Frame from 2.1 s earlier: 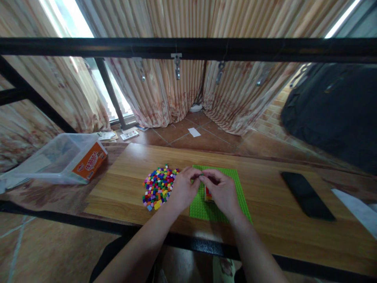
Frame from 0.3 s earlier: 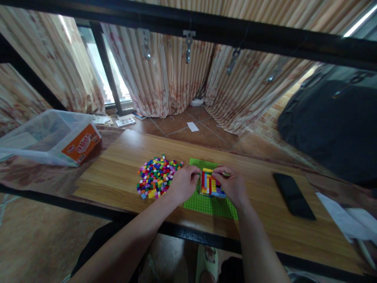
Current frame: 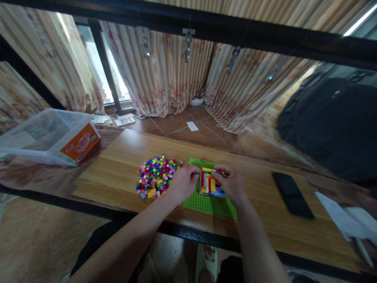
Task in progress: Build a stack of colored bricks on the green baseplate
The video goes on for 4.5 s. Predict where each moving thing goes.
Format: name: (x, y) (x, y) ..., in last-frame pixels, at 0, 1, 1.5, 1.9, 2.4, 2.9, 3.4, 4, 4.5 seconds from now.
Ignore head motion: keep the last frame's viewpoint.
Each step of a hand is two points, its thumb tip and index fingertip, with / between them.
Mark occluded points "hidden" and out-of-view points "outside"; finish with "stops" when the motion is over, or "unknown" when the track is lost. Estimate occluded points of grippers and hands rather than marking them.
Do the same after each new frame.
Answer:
small green brick: hidden (196, 173) (202, 172) (203, 171) (203, 170) (216, 174) stops
left hand: (195, 175)/(201, 176) (195, 175)/(201, 172) (201, 176)/(204, 167) (203, 175)/(205, 168) (204, 174)/(205, 168) (200, 179)/(204, 174) (200, 179)/(206, 175) (201, 182)/(209, 180) (173, 166)/(180, 167)
right hand: (211, 171)/(213, 169) (223, 166)/(220, 164) (205, 174)/(199, 172) (205, 175)/(201, 169) (207, 174)/(203, 172) (219, 173)/(216, 173) (215, 173)/(215, 171) (214, 173)/(216, 166) (225, 171)/(225, 166)

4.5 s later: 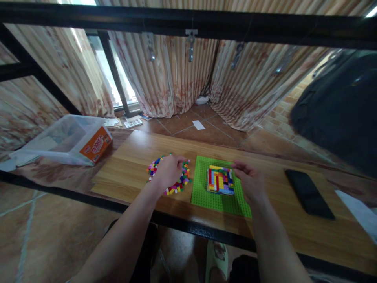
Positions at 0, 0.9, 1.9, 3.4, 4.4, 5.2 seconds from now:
small lavender brick: hidden hidden hidden (204, 166) (208, 170) (226, 169)
left hand: (180, 164)/(187, 165) (181, 174)/(185, 178) (186, 180)/(187, 183) (205, 167)/(203, 168) (208, 171)/(208, 173) (205, 170)/(205, 173)
right hand: (233, 169)/(232, 163) (231, 167)/(230, 164) (231, 167)/(229, 165) (209, 167)/(206, 168) (209, 170)/(207, 171) (229, 169)/(227, 171)

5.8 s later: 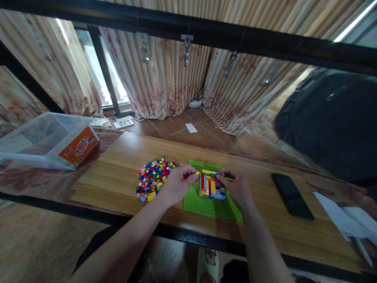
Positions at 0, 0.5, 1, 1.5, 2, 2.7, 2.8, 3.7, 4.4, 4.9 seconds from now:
small yellow brick: (197, 173) (200, 177) (200, 177) (201, 176) (200, 176) (219, 177) (219, 178) (220, 176) hidden hidden
right hand: (216, 174)/(217, 173) (215, 175)/(215, 173) (217, 174)/(216, 170) (203, 177)/(200, 176) (202, 177)/(199, 177) (222, 176)/(219, 178) (221, 175)/(219, 178) (221, 173)/(221, 174) (221, 174)/(219, 175) (214, 174)/(210, 174)

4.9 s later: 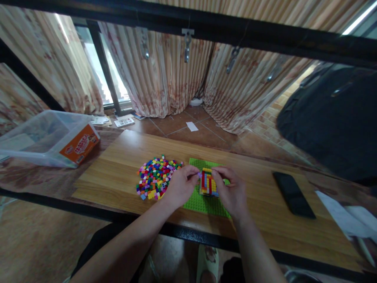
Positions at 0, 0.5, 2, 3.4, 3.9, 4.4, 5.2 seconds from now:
small lilac brick: (199, 175) (212, 170) (212, 170) hidden hidden hidden hidden
left hand: (200, 177)/(203, 178) (201, 179)/(204, 174) (200, 184)/(205, 179) (183, 182)/(186, 184) (193, 178)/(195, 178) (194, 176)/(197, 177) (195, 174)/(201, 165)
right hand: (215, 172)/(211, 172) (216, 171)/(212, 172) (214, 168)/(213, 165) (217, 166)/(213, 174) (215, 167)/(212, 170) (199, 176)/(194, 175) (200, 174)/(196, 175)

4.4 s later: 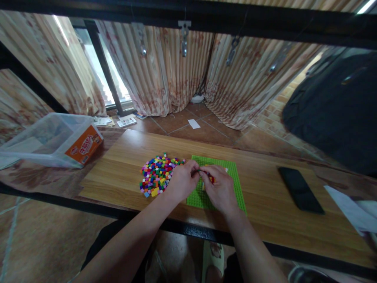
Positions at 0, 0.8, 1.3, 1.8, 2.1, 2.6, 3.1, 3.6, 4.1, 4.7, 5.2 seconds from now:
small dark green brick: (199, 170) (200, 171) (204, 167) (203, 168) (220, 167) (225, 170) (226, 171) hidden hidden hidden hidden
small orange brick: hidden hidden hidden hidden hidden hidden hidden hidden (184, 172) (193, 170) (202, 169)
left hand: (196, 173)/(199, 174) (197, 171)/(203, 161) (203, 173)/(205, 173) (200, 172)/(206, 171) (201, 174)/(204, 168) (202, 179)/(206, 175) (203, 182)/(208, 177) (204, 184)/(209, 178) (178, 169)/(184, 170) (185, 174)/(189, 180) (200, 172)/(203, 169)
right hand: (201, 172)/(196, 172) (203, 171)/(199, 172) (205, 170)/(203, 169) (205, 171)/(201, 168) (223, 166)/(220, 165) (226, 171)/(224, 171) (224, 172)/(226, 167) (223, 173)/(225, 165) (227, 168)/(229, 164) (226, 166)/(226, 164) (215, 168)/(213, 167)

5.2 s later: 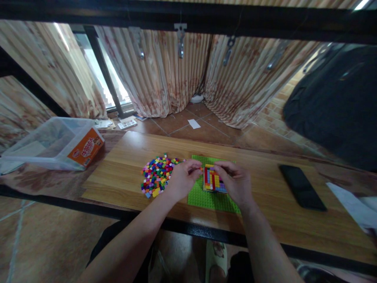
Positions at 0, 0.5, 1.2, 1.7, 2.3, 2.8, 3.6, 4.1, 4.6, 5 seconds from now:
small orange brick: (202, 168) (207, 167) (229, 171) (229, 171) (227, 171) hidden hidden hidden hidden hidden
small orange brick: hidden hidden hidden hidden hidden hidden hidden (199, 167) (202, 169) (219, 164)
left hand: (201, 171)/(203, 169) (202, 172)/(205, 165) (197, 171)/(202, 169) (197, 172)/(202, 170) (210, 185)/(211, 175) (201, 178)/(203, 170) (184, 172)/(187, 175) (200, 167)/(200, 167) (205, 167)/(204, 164) (203, 170)/(204, 167)
right hand: (215, 167)/(213, 166) (209, 169)/(207, 168) (229, 171)/(226, 172) (229, 170)/(227, 170) (225, 169)/(226, 168) (226, 169)/(226, 169) (229, 164)/(227, 165) (220, 163)/(216, 162) (204, 168)/(200, 168) (219, 162)/(218, 162)

